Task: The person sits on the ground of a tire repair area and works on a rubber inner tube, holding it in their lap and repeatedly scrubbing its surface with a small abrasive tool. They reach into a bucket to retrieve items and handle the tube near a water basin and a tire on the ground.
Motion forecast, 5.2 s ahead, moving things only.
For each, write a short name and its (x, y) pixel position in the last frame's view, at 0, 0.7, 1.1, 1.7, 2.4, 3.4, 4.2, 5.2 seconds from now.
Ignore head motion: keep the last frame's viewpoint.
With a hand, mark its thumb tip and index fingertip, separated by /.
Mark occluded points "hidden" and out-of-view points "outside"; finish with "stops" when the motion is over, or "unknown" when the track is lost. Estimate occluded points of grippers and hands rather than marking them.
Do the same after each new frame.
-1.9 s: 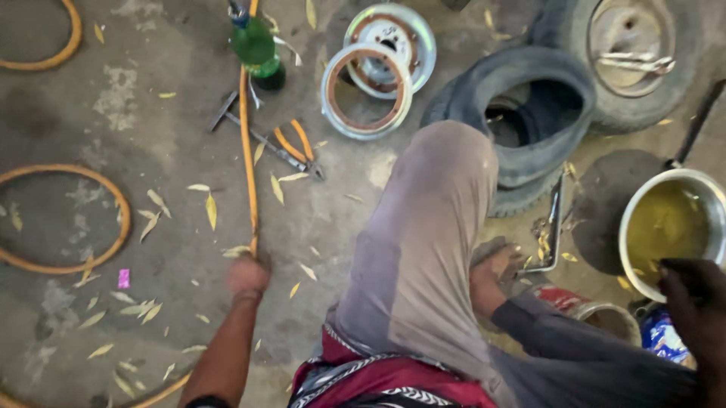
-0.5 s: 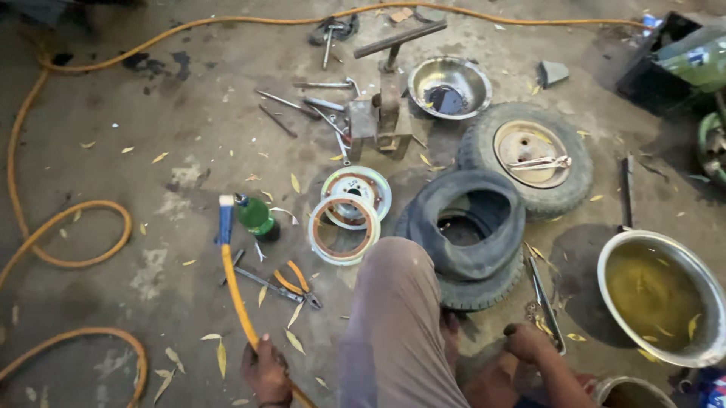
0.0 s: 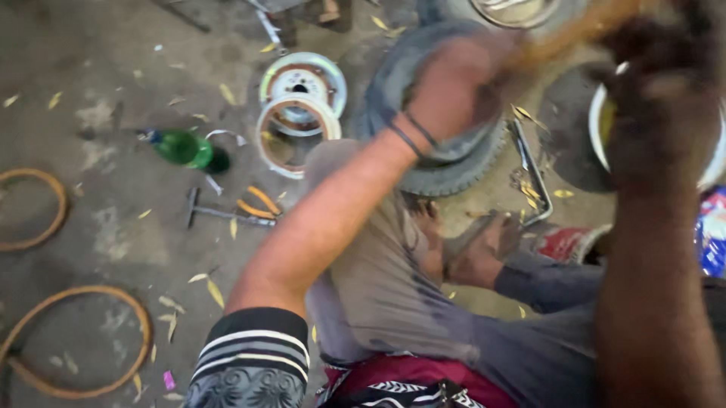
black rubber inner tube: (437, 91) (439, 88) (460, 44) (514, 181) (496, 101) (504, 141) (508, 120) (521, 124)
orange air hose with blue nozzle: (561, 40) (630, 165) (667, 200) (679, 226) (494, 216) (473, 233) (463, 238) (476, 236)
left hand: (512, 87)/(514, 57) (395, 104)/(378, 116) (389, 40)/(416, 51) (551, 197)/(537, 212) (491, 48)/(527, 66) (496, 108)/(497, 130) (501, 111)/(503, 134) (494, 108)/(518, 129)
right hand: (639, 110)/(655, 60) outside outside outside (511, 136)/(504, 143) (486, 178)/(487, 169) (486, 183)/(490, 167) (501, 176)/(496, 170)

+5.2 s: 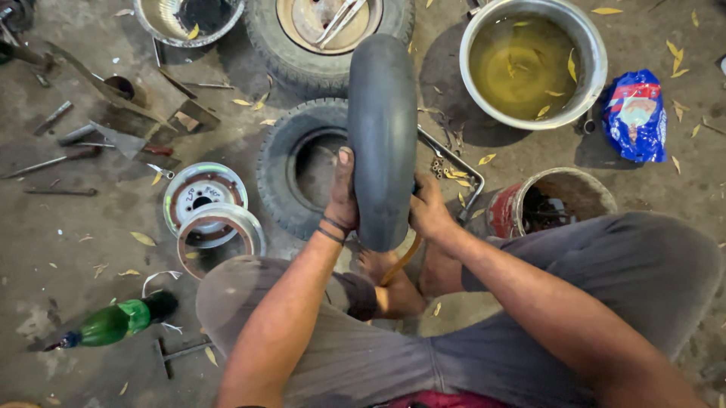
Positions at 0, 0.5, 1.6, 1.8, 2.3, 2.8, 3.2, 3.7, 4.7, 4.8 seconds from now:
black rubber inner tube: (382, 142) (407, 133) (423, 131) (374, 136) (369, 153) (361, 157) (358, 146) (355, 151) (365, 139) (365, 139)
orange air hose with blue nozzle: (408, 255) (407, 246) (406, 257) (420, 237) (427, 237) (421, 235) (410, 232) (415, 226) outside outside
left hand: (340, 151)/(381, 149) (409, 174)/(385, 124) (404, 176)/(393, 126) (344, 127)/(345, 111) (410, 210)/(378, 134) (409, 209)/(379, 135) (416, 178)/(380, 136) (417, 169)/(383, 130) outside outside
right hand: (399, 191)/(395, 184) (427, 160)/(409, 163) (432, 148)/(418, 141) (431, 143)/(414, 140) (435, 138)/(430, 137) (436, 143)/(432, 140) (425, 168)/(425, 150) (429, 168)/(436, 174) (442, 114)/(437, 118) (432, 131)/(431, 136)

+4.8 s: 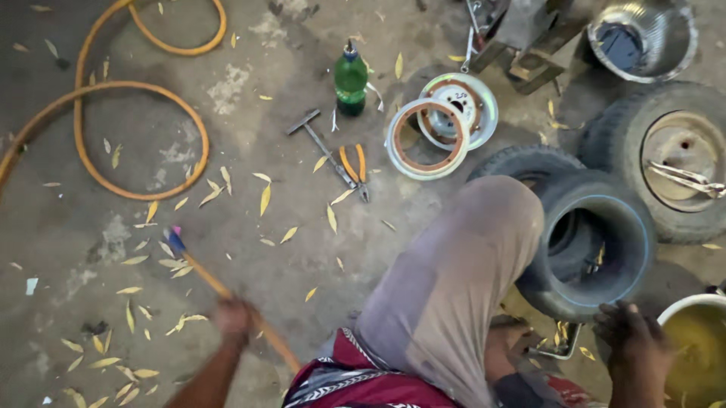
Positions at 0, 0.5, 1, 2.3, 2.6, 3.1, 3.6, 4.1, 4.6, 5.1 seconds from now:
black rubber inner tube: (584, 246) (584, 246) (584, 246) (563, 246) (554, 242) (635, 268) (577, 303) (532, 276) (528, 231) (528, 237)
orange air hose with blue nozzle: (221, 289) (80, 101) (270, 150) (270, 150) (270, 150) (270, 150) (270, 150) hidden hidden hidden
left hand: (245, 286)/(239, 294) (171, 17)/(159, 8) (452, 74)/(454, 47) (571, 319)/(557, 284) (556, 322)/(551, 284) (670, 311)/(659, 307) (580, 297)/(643, 230) (517, 269)/(567, 245) (528, 233)/(558, 206) (530, 240)/(566, 216)
right hand: (630, 309)/(618, 307) (605, 313)/(603, 316) (642, 352)/(634, 350) (510, 346)/(503, 343) (503, 321)/(496, 318) outside (566, 358)/(645, 339) outside outside outside

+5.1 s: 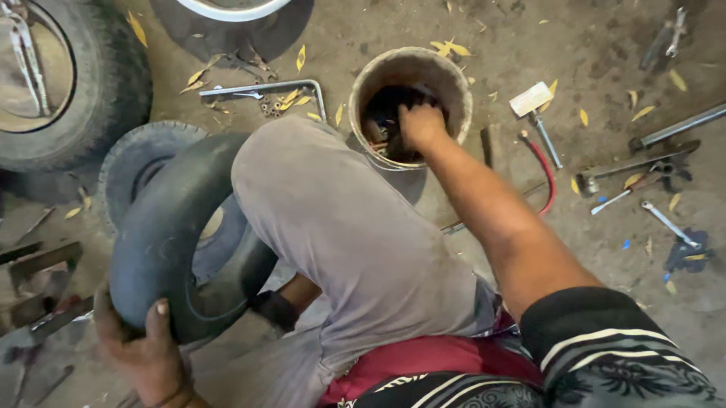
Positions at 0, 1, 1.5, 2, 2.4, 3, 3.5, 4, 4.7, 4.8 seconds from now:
black rubber inner tube: (187, 238) (180, 236) (182, 236) (191, 240) (200, 234) (191, 233) (191, 228) (198, 223) stops
dark folded abrasive strip: hidden hidden hidden hidden hidden (459, 77) (472, 80) (481, 74) (538, 70) (571, 64)
left hand: (165, 306)/(113, 288) (159, 306)/(110, 290) (164, 299)/(114, 285) (169, 302)/(121, 282) (177, 284)/(128, 266) (167, 292)/(119, 276) (171, 287)/(123, 273) (177, 277)/(137, 267) (178, 286)/(127, 274) (187, 279)/(135, 272)
right hand: (403, 121)/(405, 108) (444, 115)/(459, 89) (413, 150)/(423, 145) (401, 101)/(404, 106) (402, 138)/(402, 128) (467, 77)/(481, 49) (465, 81)/(477, 69) (478, 70)/(485, 67) (525, 57)/(537, 56) (553, 63)/(568, 61)

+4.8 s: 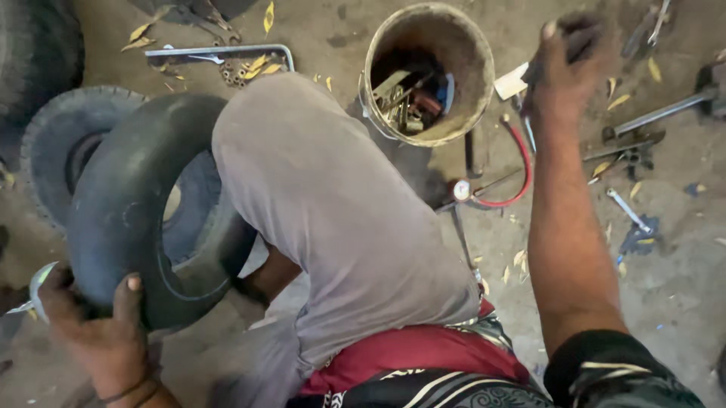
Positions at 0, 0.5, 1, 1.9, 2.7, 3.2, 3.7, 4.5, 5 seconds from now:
black rubber inner tube: (153, 212) (149, 222) (220, 216) (209, 215) (209, 215) (209, 215) (209, 215) (209, 215) (176, 180)
dark folded abrasive strip: (561, 48) hidden hidden (55, 89) (41, 71) (24, 129) (68, 158) (25, 135) (215, 85)
left hand: (139, 276)/(73, 270) (144, 251)/(64, 217) (247, 187)/(206, 132) (151, 166)/(110, 135) (113, 146)/(106, 130) (63, 142)/(75, 126) (102, 193)/(42, 177) (161, 198)/(56, 174) (146, 206)/(33, 173)
right hand: (544, 45)/(559, 44) (461, 144)/(477, 123) outside (29, 99)/(13, 60) (12, 53)/outside outside unknown

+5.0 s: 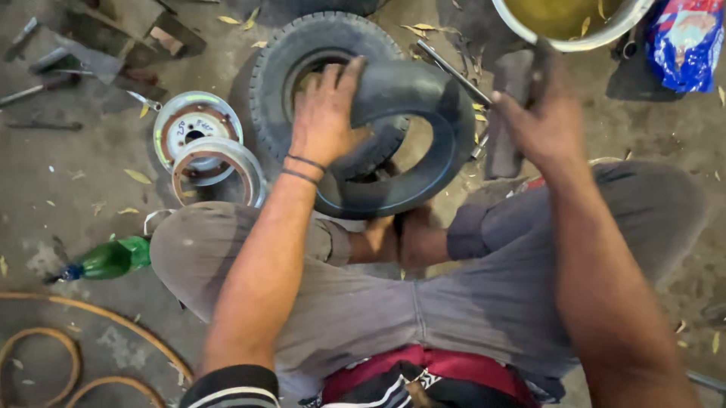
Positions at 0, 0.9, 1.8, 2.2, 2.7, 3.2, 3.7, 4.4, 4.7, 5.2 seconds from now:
black rubber inner tube: (391, 136) (396, 142) (409, 161) (412, 158) (417, 151) (400, 160) (410, 158) (410, 157) (406, 159) (415, 157)
dark folded abrasive strip: (510, 113) (463, 141) (430, 162) (445, 155) (522, 80) (447, 142) (488, 95) (486, 97) (443, 133) (507, 94)
left hand: (371, 135)/(360, 58) (381, 133)/(383, 63) (398, 157)/(419, 88) (412, 147)/(426, 90) (407, 141)/(423, 76) (405, 144)/(418, 83) (407, 143)/(418, 79) (403, 145)/(415, 77) (403, 136)/(420, 77) (405, 144)/(420, 81)
right hand: (497, 102)/(540, 42) (447, 134)/(447, 93) (458, 107)/(475, 88) (466, 107)/(487, 82) (499, 68)/(520, 48) (469, 94)/(485, 65) (482, 77)/(502, 57) (473, 86)/(492, 69) (449, 104)/(471, 80) (486, 82)/(488, 67)

